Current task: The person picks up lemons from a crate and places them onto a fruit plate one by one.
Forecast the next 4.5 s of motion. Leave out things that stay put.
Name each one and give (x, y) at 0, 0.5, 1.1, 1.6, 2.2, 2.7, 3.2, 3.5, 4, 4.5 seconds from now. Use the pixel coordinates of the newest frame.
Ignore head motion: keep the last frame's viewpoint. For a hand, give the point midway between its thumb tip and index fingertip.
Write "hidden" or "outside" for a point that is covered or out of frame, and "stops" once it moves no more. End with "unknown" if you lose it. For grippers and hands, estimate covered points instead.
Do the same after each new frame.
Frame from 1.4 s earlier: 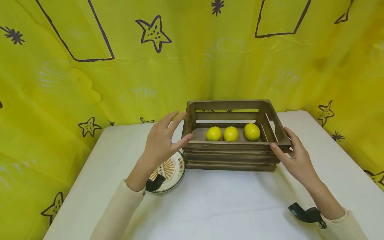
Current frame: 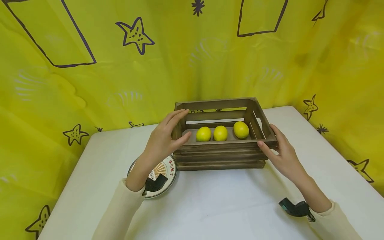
left hand: (193, 123) (204, 110) (213, 103) (219, 97) (225, 94) (228, 95) (233, 99) (242, 100) (249, 108) (252, 110)

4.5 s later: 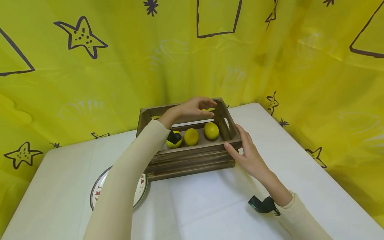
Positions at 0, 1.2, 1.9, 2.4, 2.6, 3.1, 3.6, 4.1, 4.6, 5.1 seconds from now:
yellow lemon: (211, 131) (211, 131) (212, 135) (211, 136) (210, 135) (211, 130) (212, 126) (210, 122) (209, 113) (201, 111)
left hand: (218, 111) (218, 129) (218, 135) (219, 136) (218, 135) (219, 129) (220, 126) (218, 121) (218, 110) (210, 110)

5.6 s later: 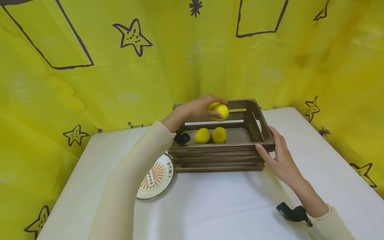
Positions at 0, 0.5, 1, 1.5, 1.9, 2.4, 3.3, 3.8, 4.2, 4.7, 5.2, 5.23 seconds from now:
yellow lemon: (219, 112) (202, 114) (189, 117) (178, 118) (168, 122) (156, 130) (152, 148) (153, 157) (154, 162) (154, 163) (157, 160) (157, 160)
left hand: (228, 111) (210, 114) (197, 116) (185, 117) (174, 122) (161, 132) (158, 150) (158, 157) (160, 160) (160, 162) (160, 156) (160, 156)

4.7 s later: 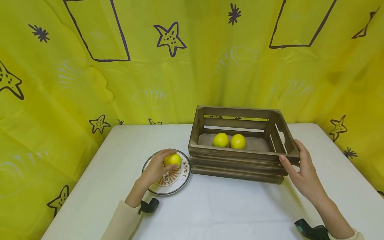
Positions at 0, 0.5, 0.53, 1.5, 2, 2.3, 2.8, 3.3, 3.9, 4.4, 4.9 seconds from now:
left hand: (180, 160) (180, 154) (180, 154) (185, 143) (194, 131) (201, 125) (216, 121) (227, 113) (240, 104) (247, 106) (254, 113)

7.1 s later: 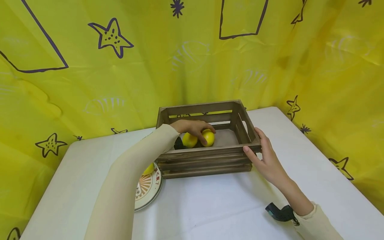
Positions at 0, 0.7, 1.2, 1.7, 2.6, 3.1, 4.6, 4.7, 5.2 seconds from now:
yellow lemon: (208, 138) (209, 139) (208, 140) (212, 138) (214, 131) (214, 120) (175, 114) (171, 115) (152, 126)
left hand: (215, 139) (215, 141) (214, 143) (218, 140) (221, 131) (221, 122) (183, 116) (179, 117) (160, 128)

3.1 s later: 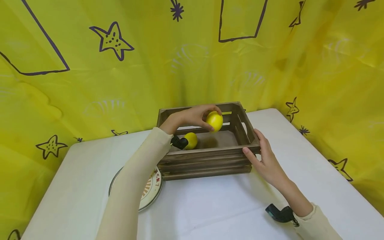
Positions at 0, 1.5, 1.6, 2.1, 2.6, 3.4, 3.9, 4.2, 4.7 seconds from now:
yellow lemon: (214, 121) (176, 115) (172, 116) (154, 127) (140, 137) (130, 159) (126, 174) stops
left hand: (221, 124) (183, 117) (179, 119) (160, 130) (147, 138) (136, 160) (132, 173) stops

